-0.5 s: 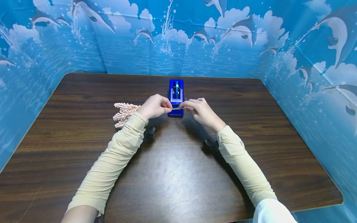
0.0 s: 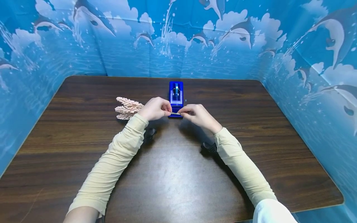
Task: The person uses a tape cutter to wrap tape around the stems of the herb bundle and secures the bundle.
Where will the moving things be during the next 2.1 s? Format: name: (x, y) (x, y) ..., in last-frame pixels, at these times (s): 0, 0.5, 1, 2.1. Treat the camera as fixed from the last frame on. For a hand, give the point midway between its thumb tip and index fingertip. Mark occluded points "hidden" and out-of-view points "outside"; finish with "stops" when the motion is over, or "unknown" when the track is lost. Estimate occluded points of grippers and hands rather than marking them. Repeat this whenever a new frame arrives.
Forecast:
pink herb bundle: (154, 112) (159, 106) (155, 101) (144, 109)
left hand: (166, 113) (163, 112) (154, 99) (144, 110)
right hand: (176, 113) (169, 120) (154, 113) (138, 126)

